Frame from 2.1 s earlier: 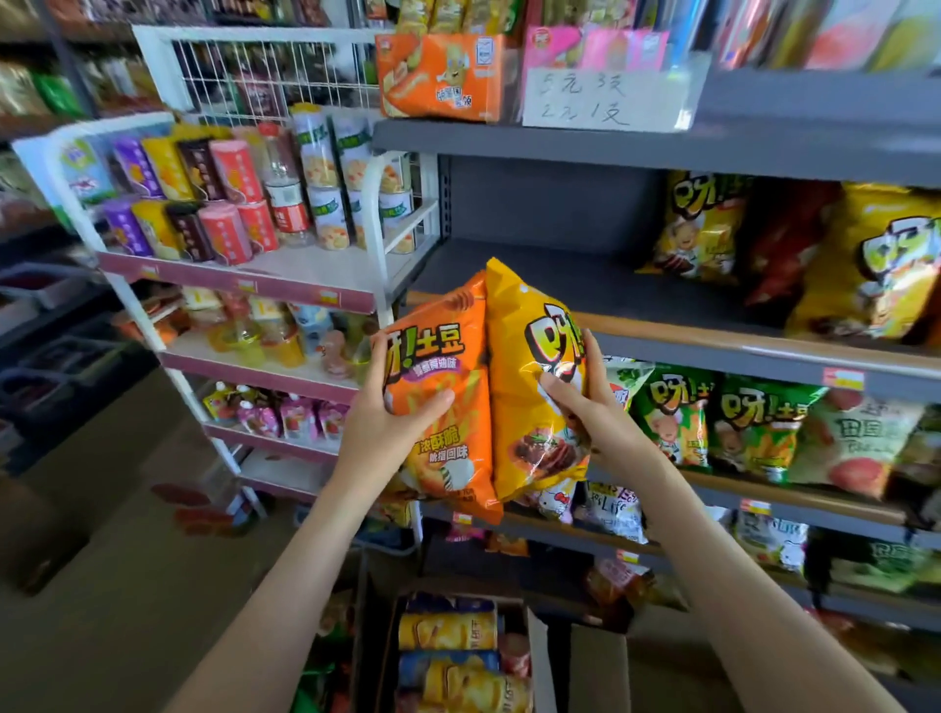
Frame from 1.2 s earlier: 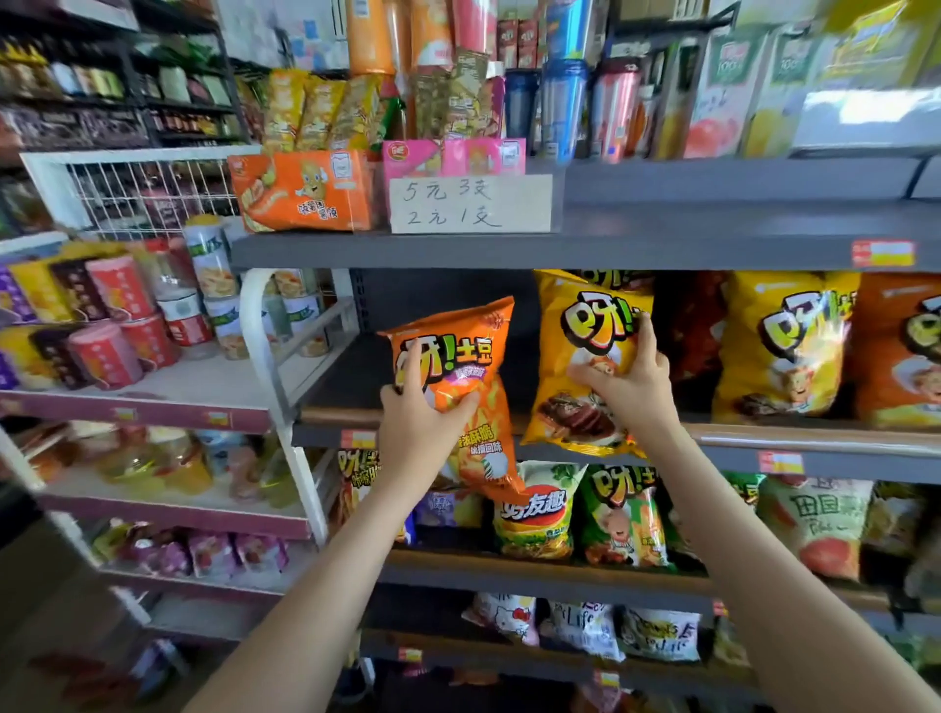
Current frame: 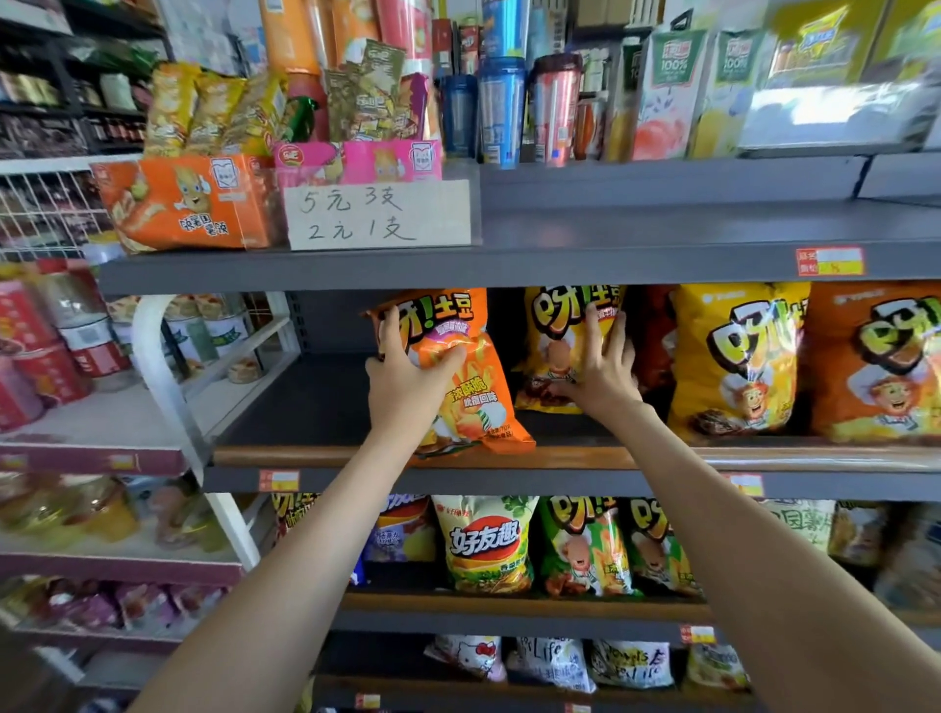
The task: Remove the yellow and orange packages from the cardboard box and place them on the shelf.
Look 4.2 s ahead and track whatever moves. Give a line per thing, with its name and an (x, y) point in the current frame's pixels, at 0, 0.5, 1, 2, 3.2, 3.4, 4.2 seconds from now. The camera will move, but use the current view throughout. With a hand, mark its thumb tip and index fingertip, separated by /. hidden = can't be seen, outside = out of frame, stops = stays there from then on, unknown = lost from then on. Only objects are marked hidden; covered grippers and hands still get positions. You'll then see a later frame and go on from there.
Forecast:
yellow chip bag: (568, 345) (604, 331) (604, 331) (604, 331) (604, 331) (604, 331) hidden
orange chip bag: (456, 370) (528, 379) (502, 360) (532, 360) (534, 359) (546, 357) (569, 361)
left hand: (461, 341)/(393, 303) (527, 345)/(478, 303) (489, 355)/(456, 285) (514, 421)/(481, 327) (520, 418)/(484, 320) (525, 416)/(492, 321) (561, 378)/(538, 301)
right hand: (549, 386)/(594, 308) (540, 402)/(558, 336) (529, 364)/(526, 306) (546, 416)/(577, 318) (555, 431)/(593, 344) (555, 421)/(591, 344) (583, 387)/(597, 325)

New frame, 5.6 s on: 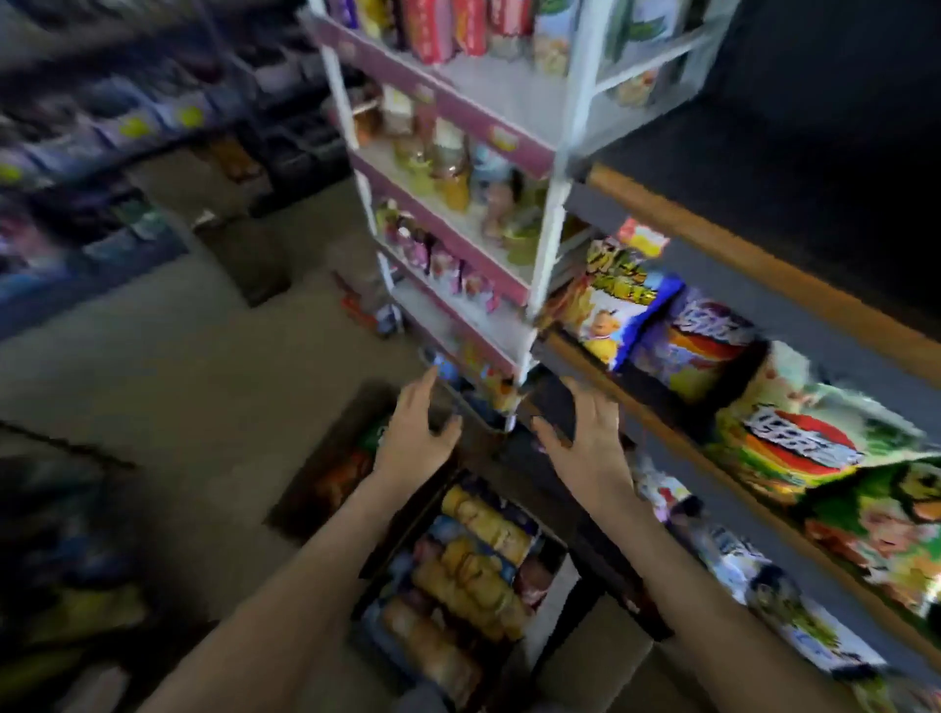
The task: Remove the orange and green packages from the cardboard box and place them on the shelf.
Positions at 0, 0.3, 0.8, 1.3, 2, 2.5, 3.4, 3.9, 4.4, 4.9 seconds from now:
green chip bag: hidden (389, 444) (389, 444) (386, 445) (380, 441) (375, 456) (375, 428) (403, 347) (517, 281) (758, 236)
orange chip bag: (341, 478) (341, 478) (341, 478) (337, 477) (336, 477) (327, 492) (317, 467) (323, 368) (391, 273) (563, 220)
left hand: (458, 415)/(433, 365) (320, 508)/(282, 479) (339, 510)/(323, 481) (346, 492)/(346, 466) (341, 495)/(349, 467) (335, 508)/(326, 489) (313, 494)/(320, 454) (341, 413)/(279, 367) (389, 344)/(347, 248) (572, 285)/(553, 177)
right hand: (537, 419)/(566, 381) (423, 455)/(440, 415) (377, 479)/(391, 445) (384, 467)/(391, 424) (381, 456)/(384, 415) (379, 471)/(377, 430) (373, 443)/(383, 400) (392, 365)/(426, 311) (490, 320)/(561, 241) (725, 288)/(862, 189)

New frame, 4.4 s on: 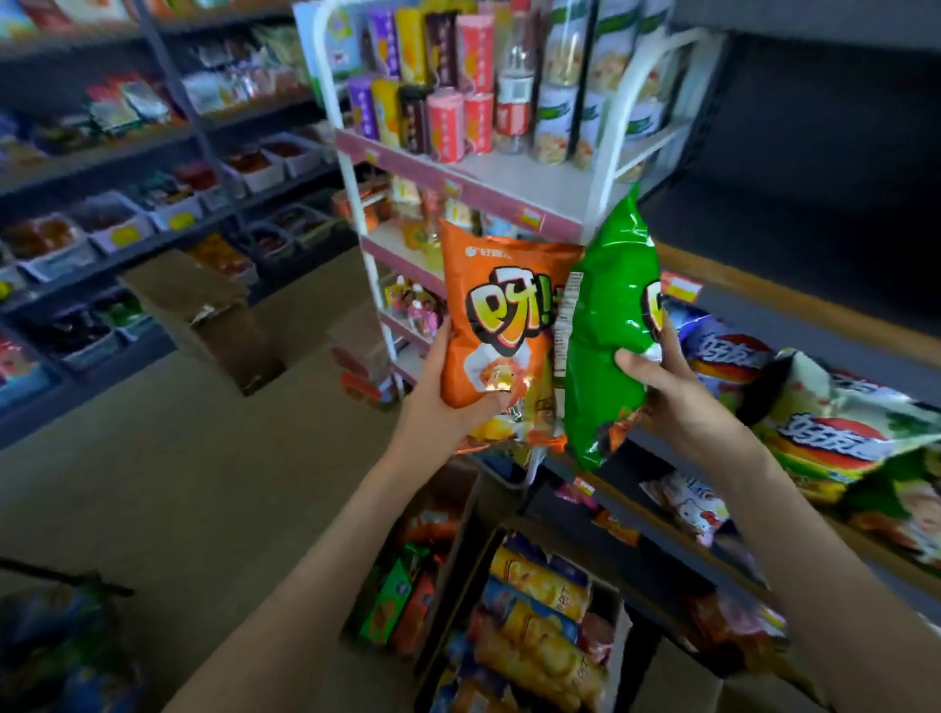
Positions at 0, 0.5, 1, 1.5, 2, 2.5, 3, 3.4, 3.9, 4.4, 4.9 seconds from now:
green chip bag: (612, 331) (838, 274) (919, 217) outside (912, 185) outside (870, 214) (881, 204) outside outside outside
orange chip bag: (503, 335) (660, 280) (699, 211) (705, 191) (706, 192) (706, 180) (733, 166) (724, 163) (765, 148) (759, 153) (888, 194)
left hand: (509, 397)/(458, 318) (687, 328)/(652, 246) (746, 222)/(678, 176) (748, 189)/(693, 159) (745, 191)/(694, 163) (755, 184)/(690, 148) (773, 180)/(722, 136) (757, 180)/(707, 134) (798, 170)/(757, 117) (790, 171)/(746, 115) (892, 199)/(858, 133)
right hand: (605, 365)/(641, 294) (813, 318)/(899, 236) (913, 210)/outside outside (937, 145)/outside outside (822, 264)/(927, 168) (831, 249)/(939, 149) (855, 235)/outside (889, 226)/outside outside

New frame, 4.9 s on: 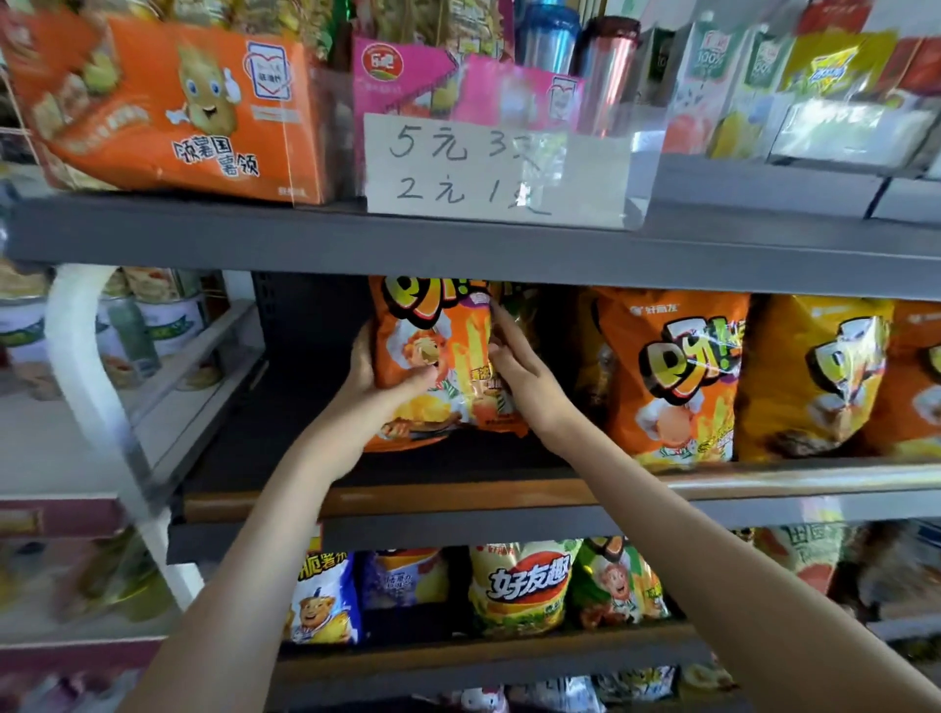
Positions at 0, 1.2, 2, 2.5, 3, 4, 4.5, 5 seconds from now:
orange chip bag: (441, 357) (518, 346) hidden hidden hidden hidden hidden hidden
left hand: (442, 375)/(390, 311) (483, 417)/(473, 322) outside outside outside outside outside outside
right hand: (487, 344)/(491, 305) (512, 405)/(525, 321) outside outside outside outside outside outside

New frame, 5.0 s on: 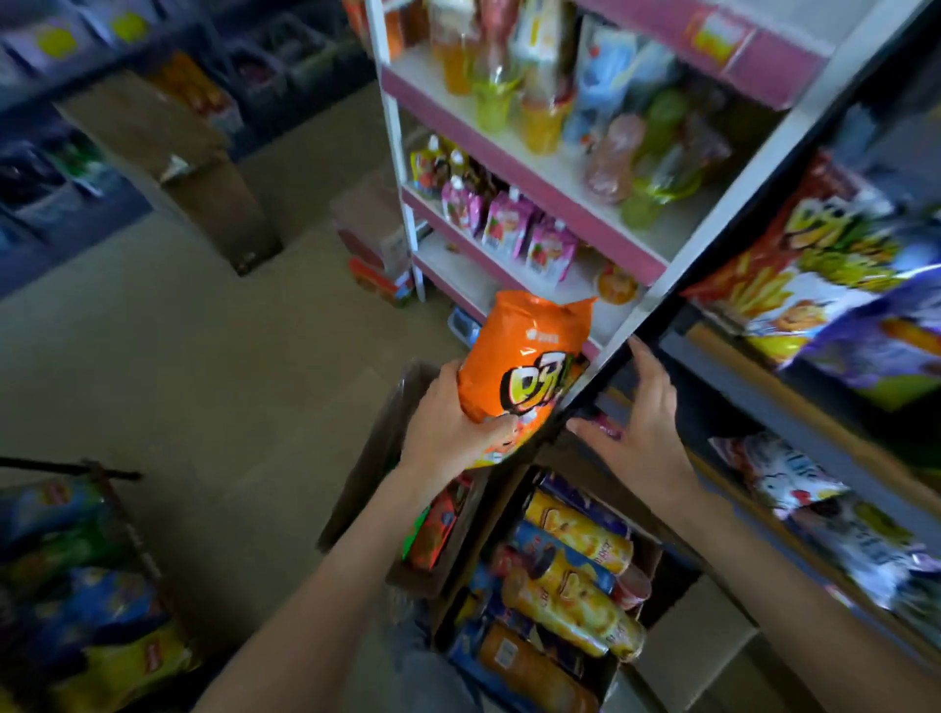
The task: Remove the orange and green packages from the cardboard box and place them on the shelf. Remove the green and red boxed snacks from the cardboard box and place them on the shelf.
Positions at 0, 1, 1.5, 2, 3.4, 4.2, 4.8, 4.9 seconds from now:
orange chip bag: (520, 370) outside outside outside outside stops
long green snack pack: (416, 532) (416, 532) (416, 532) (416, 532) (416, 532) (416, 532) (416, 532) (418, 500)
left hand: (513, 420)/(479, 371) outside unknown

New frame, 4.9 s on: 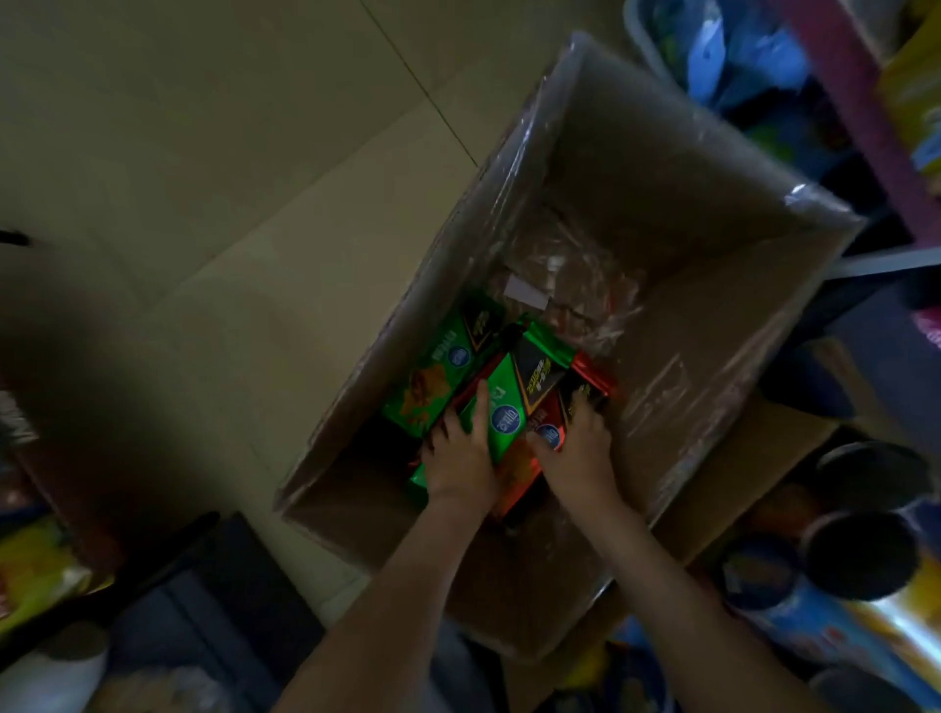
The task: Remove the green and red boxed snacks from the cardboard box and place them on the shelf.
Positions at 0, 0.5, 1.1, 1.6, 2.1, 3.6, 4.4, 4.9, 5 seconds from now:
long green snack pack: (503, 404) (515, 362) (641, 295) (650, 300) (657, 307) hidden hidden hidden hidden
left hand: (503, 458)/(475, 378) (515, 444)/(476, 345) (532, 436)/(482, 357) (507, 418)/(491, 369) (514, 412)/(492, 345) unknown
right hand: (529, 435)/(576, 389) (508, 401)/(554, 363) (624, 315)/(678, 291) (633, 319)/(691, 297) (652, 317)/(709, 286) unknown

